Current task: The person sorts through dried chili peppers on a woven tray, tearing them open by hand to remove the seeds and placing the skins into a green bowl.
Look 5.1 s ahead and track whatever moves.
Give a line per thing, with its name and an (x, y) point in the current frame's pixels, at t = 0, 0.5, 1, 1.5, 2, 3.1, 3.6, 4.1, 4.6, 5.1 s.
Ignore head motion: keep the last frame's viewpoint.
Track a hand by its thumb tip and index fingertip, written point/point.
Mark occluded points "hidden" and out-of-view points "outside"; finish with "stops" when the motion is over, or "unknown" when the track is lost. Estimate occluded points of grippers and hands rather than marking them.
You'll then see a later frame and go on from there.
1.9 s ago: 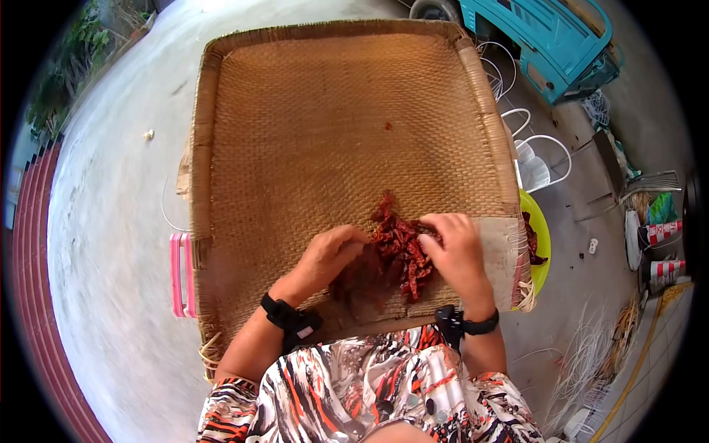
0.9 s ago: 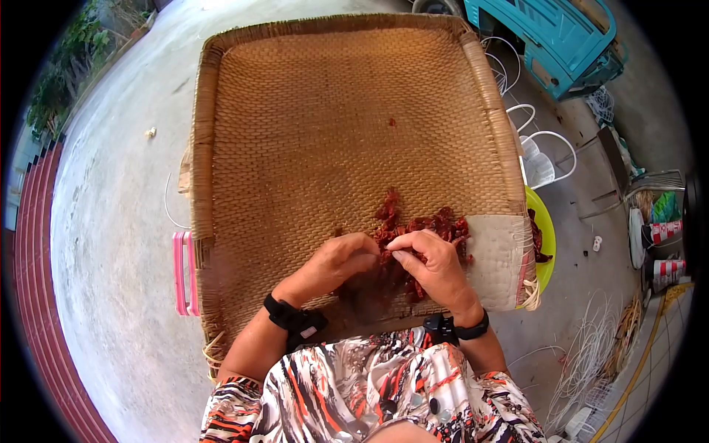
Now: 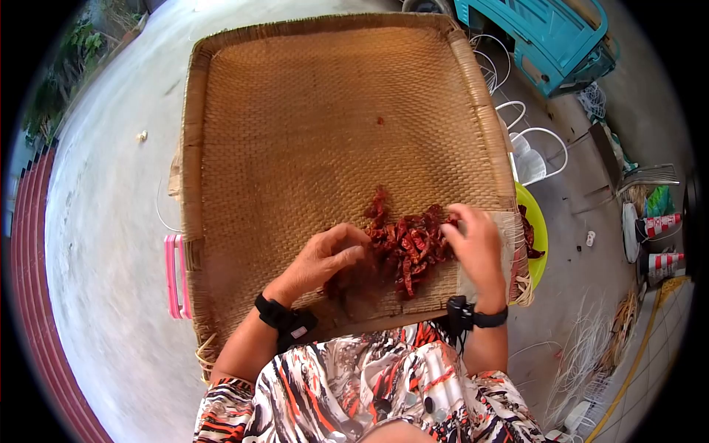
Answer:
dried red chili pepper: hidden (445, 214) (375, 250) (536, 210) hidden hidden hidden hidden hidden hidden
dried red chili pepper: hidden hidden hidden hidden hidden (379, 248) (539, 217) hidden hidden hidden
left hand: (365, 249)/(368, 241) (366, 253)/(370, 243) (370, 266)/(373, 260) (364, 253)/(367, 246) (365, 251)/(368, 243) (370, 266)/(376, 268) (370, 261)/(375, 257) stops
right hand: (448, 226)/(453, 211) (434, 221)/(436, 200) (383, 248)/(381, 234) (543, 219)/(551, 211) (416, 232)/(418, 224) (393, 236)/(397, 232) (552, 215)/(558, 215) (415, 232)/(416, 223) (378, 263)/(383, 253) (491, 215)/(491, 209)

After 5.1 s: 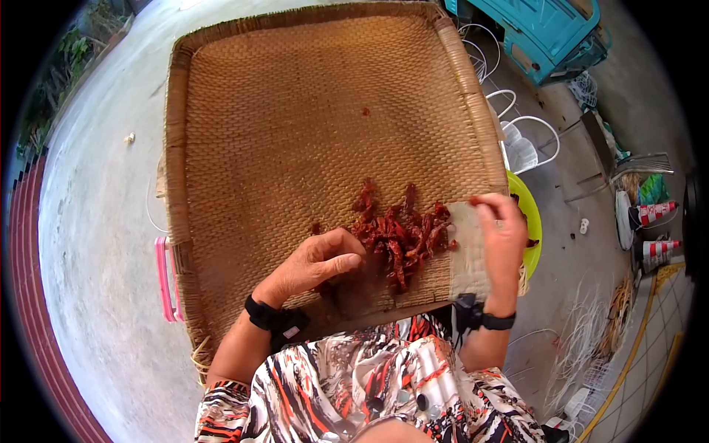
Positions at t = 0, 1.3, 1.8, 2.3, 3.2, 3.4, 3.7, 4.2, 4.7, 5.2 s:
dried red chili pepper: hidden (368, 244) (382, 237) hidden hidden hidden hidden hidden hidden hidden
dried red chili pepper: hidden hidden hidden hidden (370, 246) (371, 251) (463, 213) hidden hidden hidden
right hand: (483, 206)/(483, 200) (376, 247)/(376, 231) (389, 240)/(393, 225) (492, 224)/(495, 207) (384, 250)/(387, 242) (384, 252)/(387, 245) (471, 222)/(473, 214) (435, 232)/(442, 220) (425, 234)/(426, 226) (377, 251)/(376, 245)

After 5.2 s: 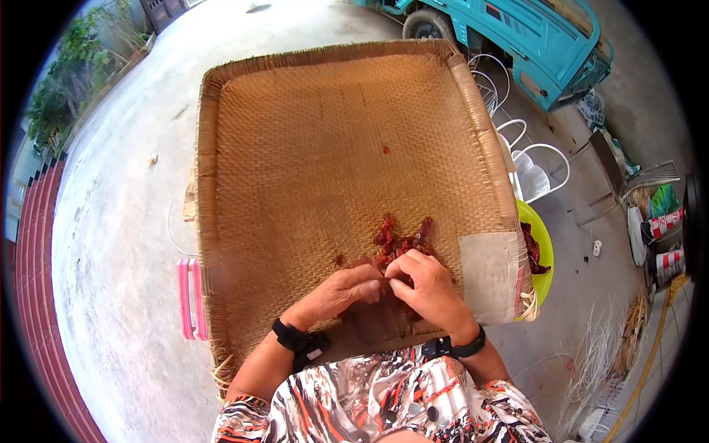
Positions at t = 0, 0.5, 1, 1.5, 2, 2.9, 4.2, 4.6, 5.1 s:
dried red chili pepper: hidden hidden hidden hidden hidden hidden (422, 268) (398, 285) (499, 230)
left hand: (378, 283)/(379, 290) (380, 289)/(384, 283) (373, 278)/(379, 281) (373, 274)/(377, 269) (374, 272)/(377, 268) (381, 283)/(377, 286) (383, 286)/(383, 282) (384, 291)/(384, 291) (381, 282)/(384, 273)
right hand: (396, 280)/(396, 275) (377, 288)/(379, 278) (382, 282)/(386, 266) (504, 233)/(505, 231) (453, 280)/(455, 263) (436, 275)/(435, 268) (417, 278)/(418, 262) (391, 292)/(388, 279) (504, 237)/(506, 227)

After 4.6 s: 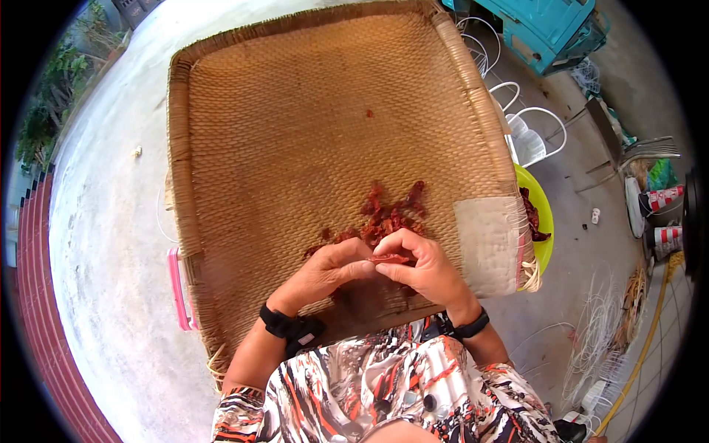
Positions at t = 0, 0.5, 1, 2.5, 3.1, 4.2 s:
dried red chili pepper: (389, 259) (498, 195) hidden hidden hidden hidden
left hand: (373, 267)/(374, 267) (369, 257)/(373, 246) (368, 256)/(372, 247) (372, 251)/(370, 252) (375, 260)/(373, 258) (368, 251)/(371, 248)
right hand: (381, 267)/(377, 254) (503, 203)/(505, 192) (419, 215)/(416, 194) (373, 250)/(376, 241) (374, 246)/(372, 238) (429, 231)/(429, 208)

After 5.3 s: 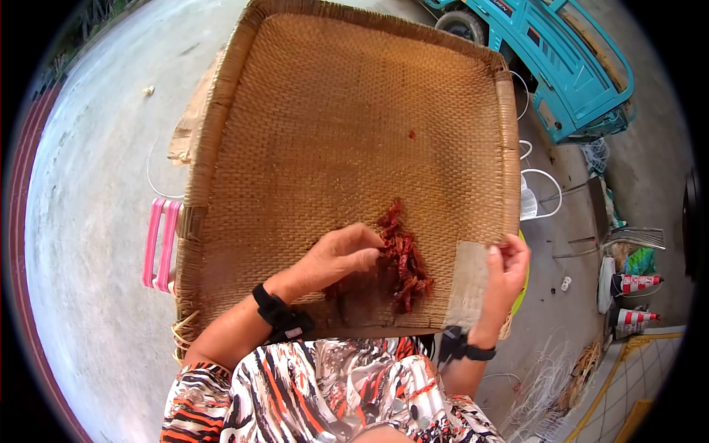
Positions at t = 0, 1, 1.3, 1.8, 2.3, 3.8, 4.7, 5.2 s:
dried red chili pepper: hidden (387, 224) (379, 228) (456, 223) hidden hidden hidden hidden
left hand: (377, 252)/(381, 249) (366, 239)/(369, 238) (370, 235)/(371, 233) (367, 233)/(366, 238) (374, 270)/(382, 256) (364, 258)/(370, 247) (372, 251)/(369, 241) (374, 249)/(368, 247)
right hand: (494, 248)/(506, 236) (386, 225)/(388, 215) (383, 232)/(384, 223) (452, 227)/(455, 222) (461, 260)/(467, 250) (431, 244)/(438, 233) (423, 233)/(425, 224) (527, 256)/(534, 250)

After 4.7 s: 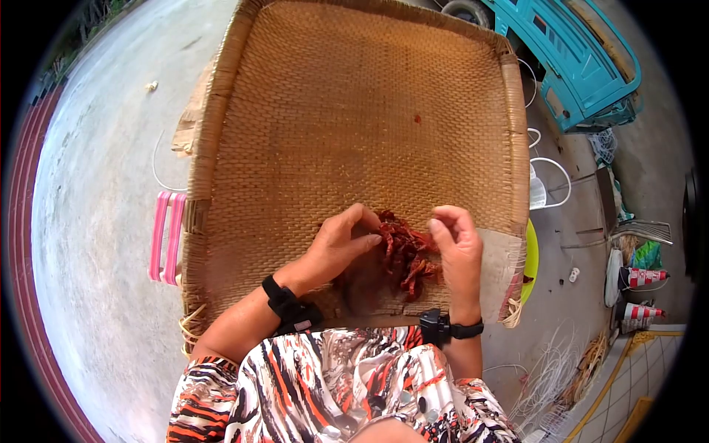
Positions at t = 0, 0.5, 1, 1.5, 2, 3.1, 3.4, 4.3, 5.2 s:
dried red chili pepper: hidden hidden (397, 241) (539, 252) hidden hidden hidden hidden hidden
long dried red chili pepper: (419, 237) (419, 237) (419, 237) (419, 237) (434, 238) (549, 249) hidden hidden hidden
left hand: (381, 240)/(378, 229) (383, 237)/(377, 236) (388, 242)/(387, 239) (389, 244)/(389, 238) (388, 243)/(391, 237) (378, 221)/(382, 219) (386, 233)/(387, 227) (383, 241)/(387, 237) (391, 247)/(392, 237)
right hand: (433, 221)/(435, 212) (537, 246)/(545, 239) (406, 245)/(405, 235) (545, 255)/(550, 249) (440, 250)/(443, 240) (543, 258)/(553, 252) (442, 254)/(446, 242) (499, 242)/(502, 236) (433, 254)/(436, 244)

